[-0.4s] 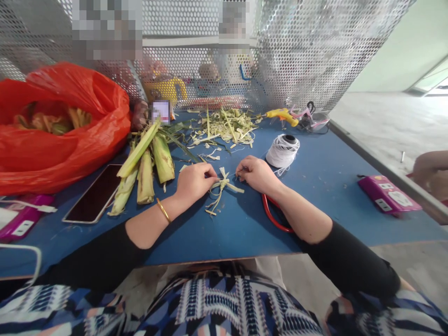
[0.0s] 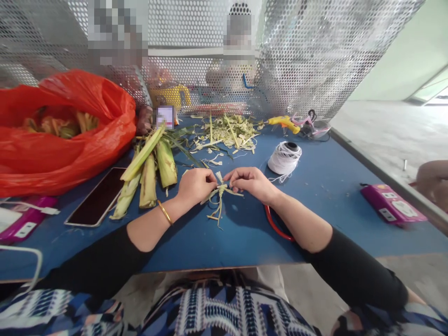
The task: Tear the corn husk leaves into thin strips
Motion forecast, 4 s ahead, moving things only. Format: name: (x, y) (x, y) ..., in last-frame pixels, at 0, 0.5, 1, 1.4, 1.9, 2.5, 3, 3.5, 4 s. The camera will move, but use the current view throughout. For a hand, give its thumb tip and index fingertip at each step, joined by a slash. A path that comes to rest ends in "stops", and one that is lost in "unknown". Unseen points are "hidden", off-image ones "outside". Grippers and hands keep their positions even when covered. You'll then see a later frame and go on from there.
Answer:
left hand: (214, 184)/(215, 186) (222, 182)/(217, 185) (227, 179)/(219, 183) (227, 184)/(219, 188) (229, 186)/(222, 187) (229, 191)/(226, 191) (231, 187)/(225, 187) (229, 187)/(223, 184) (219, 185)/(223, 184)
right hand: (233, 186)/(232, 189) (234, 193)/(231, 195) (232, 194)/(232, 195) (235, 193)/(234, 196) (228, 187)/(229, 189) (229, 181)/(222, 177) (229, 186)/(227, 189) (229, 185)/(228, 186) (236, 188)/(222, 180)

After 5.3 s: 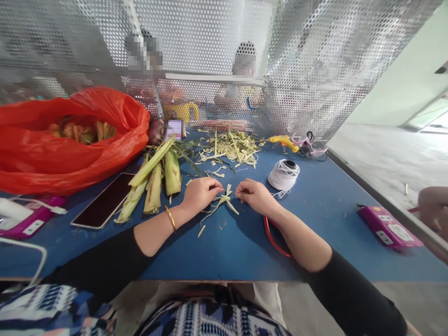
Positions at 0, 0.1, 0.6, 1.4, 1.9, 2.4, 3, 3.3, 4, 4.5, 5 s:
knotted corn husk strips: (225, 199) (224, 198) (224, 198) (222, 200) (225, 201) (224, 205) (226, 185) (221, 173) (217, 184) (214, 188) (206, 184)
scissors with red and yellow handles: (271, 231) (271, 231) (271, 231) (271, 231) (271, 231) (271, 231) (271, 231) (271, 231) (271, 231) (271, 231) (273, 219)
left hand: (221, 189)/(222, 193) (218, 190)/(219, 194) (222, 186)/(220, 190) (225, 189)/(222, 192) (225, 188)/(224, 191) (227, 189)/(226, 192) (222, 173)/(218, 178) (210, 161)/(209, 175) (224, 187)/(222, 188) (221, 185)/(218, 193) (214, 181)/(210, 189)
right hand: (239, 196)/(238, 200) (240, 199)/(239, 202) (226, 195)/(230, 198) (226, 193)/(230, 197) (225, 196)/(230, 198) (222, 200)/(226, 199) (233, 178)/(235, 182) (227, 166)/(230, 171) (223, 176)/(225, 183) (227, 174)/(228, 180) (263, 205)/(264, 204)

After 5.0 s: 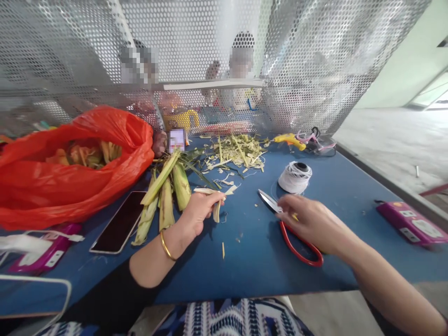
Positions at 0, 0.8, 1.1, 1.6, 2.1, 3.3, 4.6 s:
knotted corn husk strips: (218, 197) (216, 157) (217, 160) (226, 166) (227, 168) (224, 154) (227, 162)
scissors with red and yellow handles: (289, 225) (261, 173) (260, 185) (258, 189) (257, 191) (263, 183) (258, 185)
left hand: (226, 194)/(223, 202) (222, 155)/(218, 159) (222, 157)/(218, 161) (232, 165)/(229, 171) (234, 165)/(229, 172) (232, 157)/(227, 156) (228, 162)/(227, 163)
right hand: (279, 213)/(280, 212) (253, 181)/(251, 172) (248, 187)/(248, 183) (245, 186)/(244, 188) (243, 186)/(243, 192) (258, 184)/(256, 174) (264, 184)/(259, 171)

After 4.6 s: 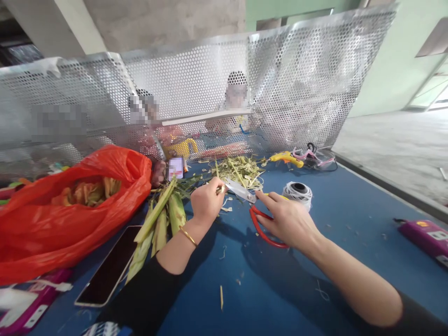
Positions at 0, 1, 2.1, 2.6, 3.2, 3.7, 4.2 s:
knotted corn husk strips: (221, 188) (217, 182) (221, 188) (225, 190) (221, 187) (209, 176) (213, 178)
scissors with red and yellow handles: (258, 210) (265, 204) (250, 210) (249, 213) (257, 208) (256, 213) (257, 215)
left hand: (222, 188)/(222, 189) (220, 180)/(221, 177) (222, 181)/(221, 181) (223, 181)/(224, 181) (220, 179)/(220, 180) (211, 172)/(211, 172) (215, 174)/(215, 174)
right hand: (261, 210)/(255, 195) (251, 208)/(251, 196) (244, 216)/(244, 204) (242, 217)/(242, 206) (245, 214)/(247, 200) (245, 220)/(240, 216) (245, 221)/(247, 222)

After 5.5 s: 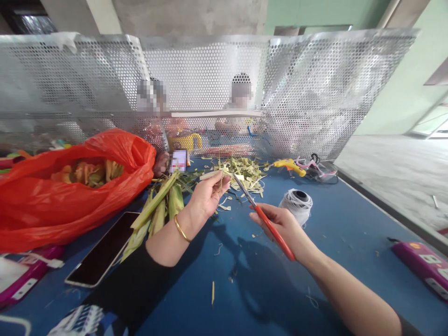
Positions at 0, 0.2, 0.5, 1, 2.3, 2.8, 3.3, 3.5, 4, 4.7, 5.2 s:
knotted corn husk strips: (220, 178) (219, 178) (220, 176) (226, 178) (235, 191) (252, 203) (258, 200) (262, 197) (257, 201) (259, 203) (234, 183)
scissors with red and yellow handles: (263, 217) (263, 214) (270, 209) (272, 212) (278, 199) (275, 204) (284, 197) (292, 194) (282, 199) (279, 202) (252, 226)
left hand: (222, 173)/(221, 173) (221, 174)/(220, 173) (224, 175)/(224, 177) (235, 185)/(234, 186) (239, 188)/(237, 186) (256, 201)/(252, 199) (252, 198)/(249, 196) (241, 193)/(242, 191) (250, 187)/(250, 192) (259, 208)/(260, 208) (241, 177)/(234, 184)
right hand: (246, 217)/(252, 224) (246, 217)/(251, 223) (256, 213)/(253, 209) (257, 219)/(255, 213) (260, 205)/(262, 194) (255, 207)/(259, 196) (266, 200)/(268, 190) (274, 197)/(275, 186) (264, 202)/(265, 190) (260, 204)/(264, 193) (258, 227)/(256, 222)

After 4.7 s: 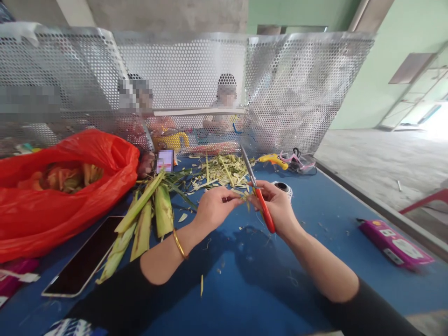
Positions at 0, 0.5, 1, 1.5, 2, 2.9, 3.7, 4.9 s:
knotted corn husk strips: (242, 196) (218, 178) (224, 188) (238, 203) (241, 198) (235, 203) hidden hidden
scissors with red and yellow handles: (258, 193) (238, 219) (244, 225) (250, 232) (250, 232) (250, 232) (250, 232) (231, 229)
left hand: (243, 201)/(243, 201) (224, 173)/(218, 180) (234, 181)/(229, 183) (245, 194)/(239, 194) (243, 191)/(239, 194) (240, 196)/(234, 197) (211, 153)/(219, 160) (110, 231)/(112, 229)
right hand: (242, 197)/(247, 187) (244, 220)/(243, 215) (250, 225)/(245, 212) (237, 202)/(237, 203) (245, 207)/(246, 213) (239, 205)/(242, 216) (254, 185)/(247, 205) (235, 229)/(228, 222)

